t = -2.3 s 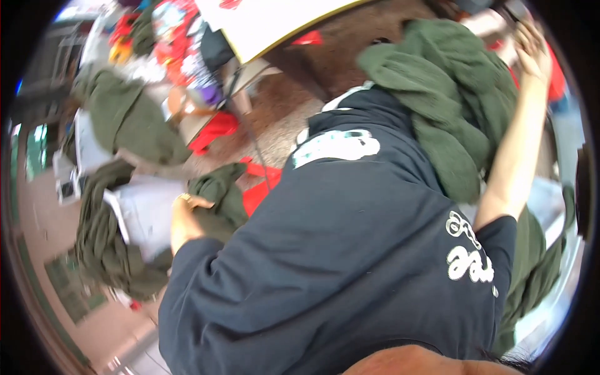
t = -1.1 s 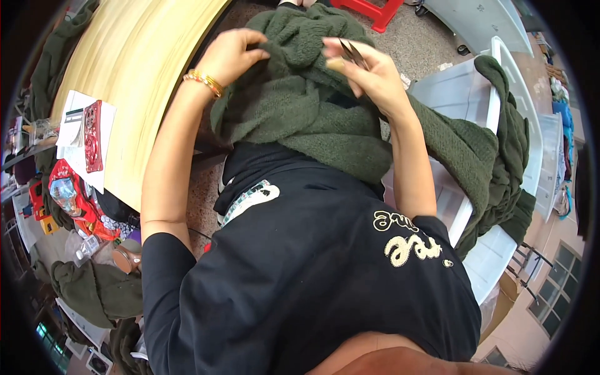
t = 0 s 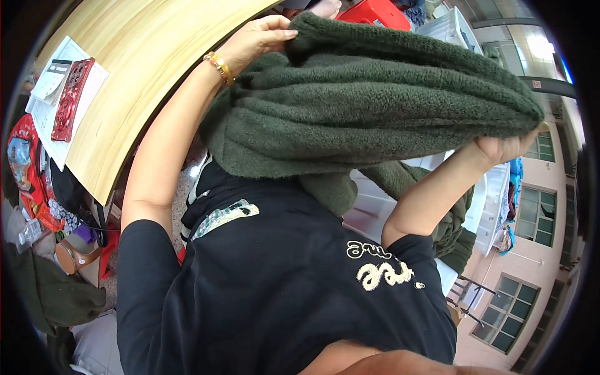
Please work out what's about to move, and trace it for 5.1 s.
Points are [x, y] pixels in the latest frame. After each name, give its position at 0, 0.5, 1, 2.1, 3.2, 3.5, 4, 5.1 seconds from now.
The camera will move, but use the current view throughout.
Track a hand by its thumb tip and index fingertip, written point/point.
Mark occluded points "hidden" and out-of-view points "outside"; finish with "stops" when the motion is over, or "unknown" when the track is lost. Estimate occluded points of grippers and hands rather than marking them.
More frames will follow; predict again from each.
dark green knit cardigan: [361, 98] [345, 102] [322, 124] [292, 116] [283, 115] [282, 110] [288, 105] [286, 114]
small thread snips: hidden hidden hidden hidden [301, 142] [302, 139] [301, 138] [299, 86]
left hand: [296, 33]/[299, 34] [350, 97]/[345, 66] [275, 120]/[285, 118] [309, 80]/[296, 75] [258, 82]/[262, 74] [253, 76]/[257, 73] [262, 78]/[266, 60] [259, 72]/[260, 68]
right hand: [541, 123]/[530, 94] [470, 77]/[465, 70] [410, 10]/[397, 12] [315, 118]/[306, 108] [293, 145]/[284, 127] [295, 143]/[284, 127] [295, 142]/[285, 129] [292, 89]/[287, 70]

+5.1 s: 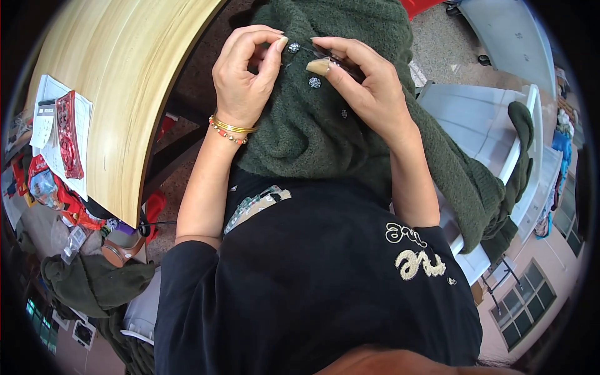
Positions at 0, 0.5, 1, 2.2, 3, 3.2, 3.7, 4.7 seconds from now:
dark green knit cardigan: [323, 98] [316, 104] [319, 106] [322, 105] [314, 109] [314, 111] [315, 114] [336, 115]
small thread snips: [339, 63] [319, 59] [319, 61] [314, 49] [294, 43] [292, 44] [299, 29] [379, 99]
left hand: [279, 44]/[279, 39] [275, 45]/[274, 38] [266, 47]/[269, 37] [267, 47]/[267, 42] [254, 46]/[255, 42] [255, 45]/[255, 41] [241, 43]/[239, 38] [326, 123]/[322, 109]
right hand: [329, 68]/[319, 40] [320, 70]/[308, 42] [318, 71]/[307, 42] [317, 57]/[315, 33] [304, 53]/[300, 35] [301, 51]/[298, 37] [324, 39]/[319, 22] [375, 110]/[374, 86]

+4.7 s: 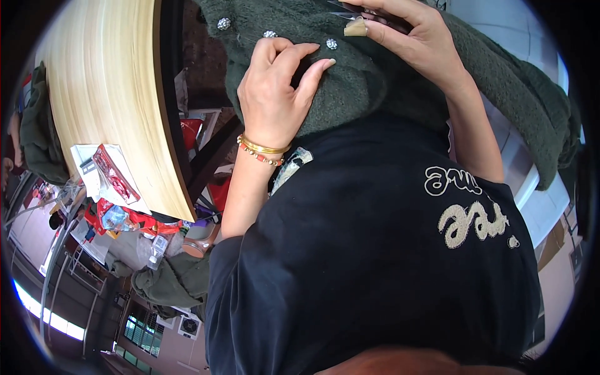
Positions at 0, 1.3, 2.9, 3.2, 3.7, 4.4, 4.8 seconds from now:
dark green knit cardigan: [323, 52] [315, 38] [333, 57] [331, 59] [336, 58] [339, 61] [342, 58]
small thread snips: [364, 14] [362, 57] [390, 64] [380, 81] [375, 73] [377, 82] [377, 76]
left hand: [324, 64]/[311, 52] [335, 73]/[329, 66] [340, 81]/[333, 70] [337, 79]/[331, 75] [343, 79]/[332, 70] [338, 71]/[332, 68] [339, 67]/[335, 67]
right hand: [366, 28]/[348, 2] [368, 66]/[351, 43] [388, 74]/[377, 48] [382, 90]/[367, 66] [385, 87]/[370, 63] [391, 94]/[376, 66] [391, 88]/[374, 63]

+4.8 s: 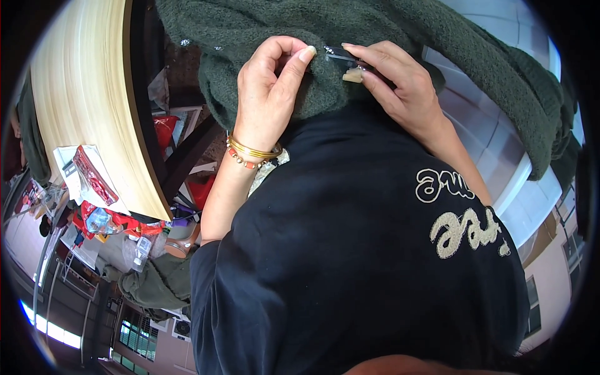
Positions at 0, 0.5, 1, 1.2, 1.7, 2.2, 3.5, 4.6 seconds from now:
dark green knit cardigan: [309, 42] [310, 41] [312, 41] [314, 43] [291, 33] [291, 9] hidden hidden
dark green knit cardigan: [492, 67] [492, 67] [492, 67] [492, 67] [492, 67] [492, 67] [486, 50] outside
small thread snips: [351, 60] [347, 64] [349, 60] [351, 62] [351, 57] [380, 52] [412, 25] outside
left hand: [308, 52]/[305, 53] [308, 51]/[313, 48] [309, 54]/[316, 50] [310, 55]/[317, 51] [269, 45]/[264, 37] [271, 7]/outside [445, 84]/[488, 60] [166, 28]/[171, 16]
right hand: [366, 73]/[347, 47] [365, 79]/[346, 52] [364, 75]/[348, 47] [365, 76]/[350, 48] [368, 70]/[353, 44] [381, 59]/[374, 28] [406, 47]/outside [379, 1]/outside

